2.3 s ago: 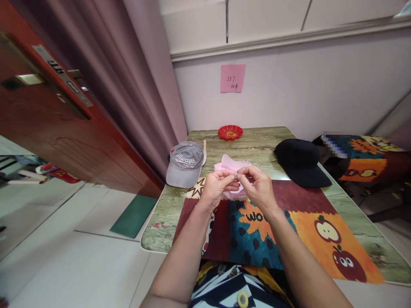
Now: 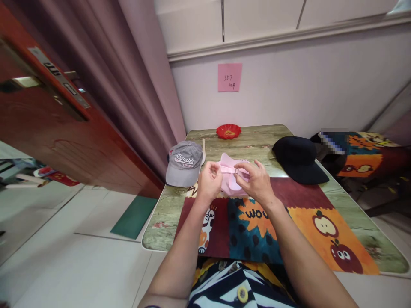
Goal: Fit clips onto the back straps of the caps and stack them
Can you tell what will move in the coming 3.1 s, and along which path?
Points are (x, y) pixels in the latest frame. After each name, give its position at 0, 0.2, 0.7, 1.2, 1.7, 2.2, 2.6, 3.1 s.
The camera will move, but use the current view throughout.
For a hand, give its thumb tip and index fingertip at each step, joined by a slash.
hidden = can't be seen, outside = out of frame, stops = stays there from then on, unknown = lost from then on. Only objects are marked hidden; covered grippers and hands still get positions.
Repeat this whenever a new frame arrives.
pink baseball cap: (231, 175) (231, 177) (233, 172) (233, 154) (231, 162) (229, 165) (229, 167) (232, 163)
left hand: (223, 173)/(221, 168) (233, 171)/(233, 165) (233, 168)/(229, 172) (231, 143)/(229, 146) (225, 160)/(224, 165) (205, 166)/(210, 157) (210, 173)/(215, 171) (192, 141)/(215, 140)
right hand: (237, 175)/(234, 170) (234, 174)/(230, 164) (238, 169)/(238, 176) (238, 143)/(237, 148) (234, 161)/(238, 168) (263, 160)/(259, 154) (249, 164)/(240, 159) (247, 149)/(245, 151)

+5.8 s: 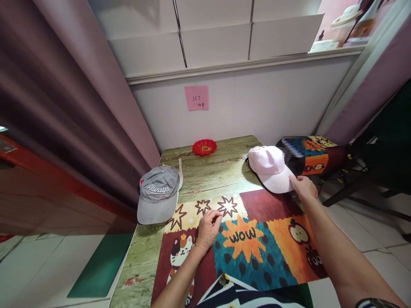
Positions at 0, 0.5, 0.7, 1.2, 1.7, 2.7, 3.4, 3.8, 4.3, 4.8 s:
grey cap with white lettering: (158, 193) (158, 193) (158, 193) (158, 193) (163, 194) (192, 196) (217, 193) (219, 195) (220, 199) (222, 202)
left hand: (220, 216)/(223, 218) (220, 218)/(224, 220) (220, 219)/(224, 221) (208, 211)/(209, 212) (167, 183)/(162, 181) (182, 169)/(181, 174) (216, 212)/(215, 213) (210, 191)/(214, 185) (211, 188)/(210, 191) (209, 191)/(209, 192)
right hand: (288, 176)/(296, 174) (274, 182)/(286, 175) (277, 182)/(287, 178) (226, 189)/(228, 185) (223, 192)/(223, 193) (221, 192)/(215, 195) (229, 186)/(226, 179) (227, 192)/(226, 186) (232, 188)/(228, 182) (230, 183)/(230, 186)

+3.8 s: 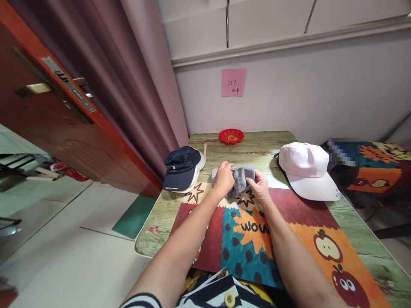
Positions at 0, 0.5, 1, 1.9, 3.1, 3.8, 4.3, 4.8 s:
left hand: (228, 174)/(233, 169) (230, 173)/(228, 176) (227, 171)/(227, 173) (238, 173)/(235, 162) (235, 170)/(236, 164) (234, 171)/(238, 168) (235, 169)/(232, 164) (238, 171)/(233, 166)
right hand: (246, 178)/(245, 173) (251, 176)/(248, 170) (251, 167)/(250, 172) (234, 165)/(238, 169) (238, 162)/(240, 165) (237, 163)/(239, 170) (237, 161)/(239, 170) (237, 163)/(242, 173)

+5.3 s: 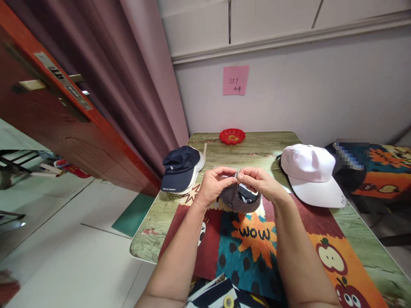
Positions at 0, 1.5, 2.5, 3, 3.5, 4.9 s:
left hand: (239, 179)/(237, 174) (236, 175)/(233, 171) (236, 186)/(238, 187) stops
right hand: (237, 175)/(244, 186) (235, 174)/(229, 170) (232, 175)/(233, 180) (232, 175)/(231, 176) (232, 179)/(235, 180) (242, 178)/(243, 181)

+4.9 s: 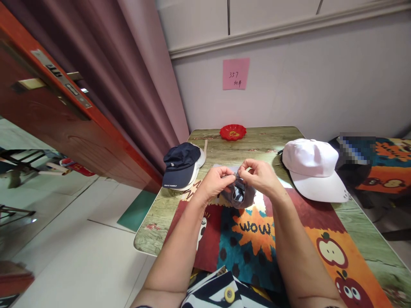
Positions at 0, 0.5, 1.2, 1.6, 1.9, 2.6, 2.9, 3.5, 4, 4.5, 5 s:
left hand: (239, 179)/(235, 180) (238, 178)/(235, 174) (241, 178)/(238, 172) (239, 177)/(235, 171) (241, 178)/(235, 172) (235, 178)/(229, 168) (232, 177)/(227, 168) (232, 170)/(229, 174) (232, 169)/(230, 171) (231, 172)/(228, 178) (231, 172)/(227, 169)
right hand: (242, 174)/(242, 177) (241, 174)/(241, 177) (239, 172)/(243, 177) (236, 171)/(240, 173) (237, 174)/(241, 175) (232, 180)/(233, 169) (231, 177)/(232, 171) (233, 174)/(233, 170) (232, 175)/(231, 168) (234, 174)/(242, 183) (230, 178)/(231, 173)

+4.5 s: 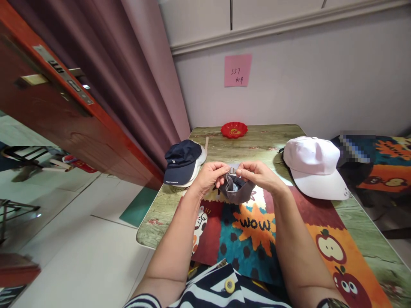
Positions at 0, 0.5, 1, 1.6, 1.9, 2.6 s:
left hand: (232, 168)/(229, 175) (232, 169)/(228, 166) (232, 166)/(228, 168) (231, 168)/(228, 172) (230, 168)/(230, 171) (226, 162)/(222, 170)
right hand: (235, 171)/(243, 180) (231, 174)/(232, 169) (233, 169)/(231, 167) (234, 169)/(235, 172) (235, 166)/(239, 172) (238, 169)/(236, 171)

